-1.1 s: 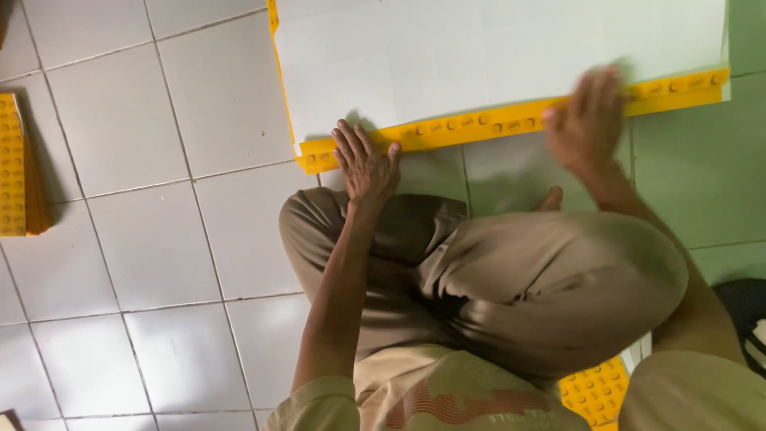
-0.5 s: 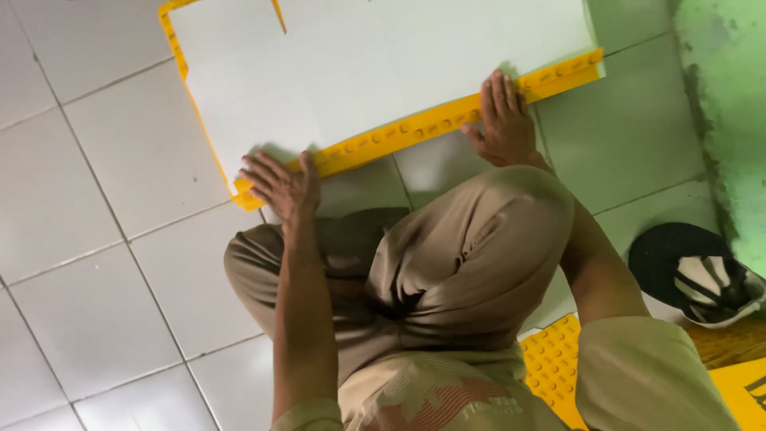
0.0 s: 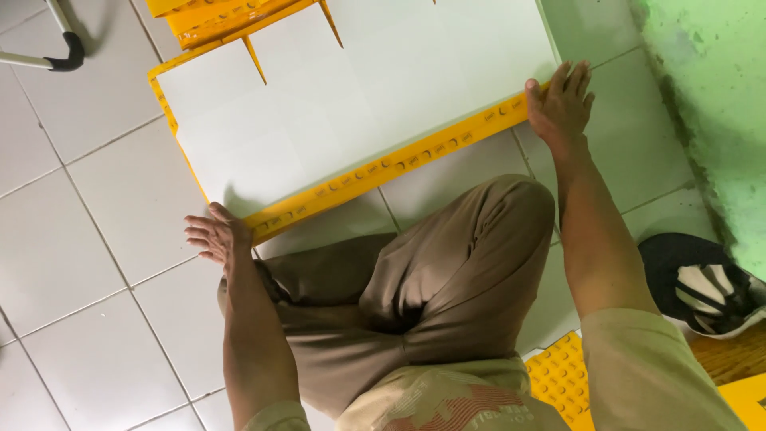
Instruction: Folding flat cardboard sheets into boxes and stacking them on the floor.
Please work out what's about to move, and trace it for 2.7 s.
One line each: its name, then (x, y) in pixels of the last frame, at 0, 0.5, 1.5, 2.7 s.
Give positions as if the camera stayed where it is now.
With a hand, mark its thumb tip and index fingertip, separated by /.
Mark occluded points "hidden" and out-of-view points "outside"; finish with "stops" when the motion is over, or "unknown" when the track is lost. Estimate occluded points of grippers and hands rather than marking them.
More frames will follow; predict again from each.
white and yellow cardboard box sheet: (359, 108) (365, 103) (353, 96) (341, 100)
left hand: (211, 205)/(185, 219) (424, 173)/(427, 153) (474, 141)/(474, 108) (404, 141)/(405, 126)
right hand: (533, 82)/(570, 65) (531, 88)/(575, 72) (519, 78)/(534, 68) (435, 141)/(431, 137)

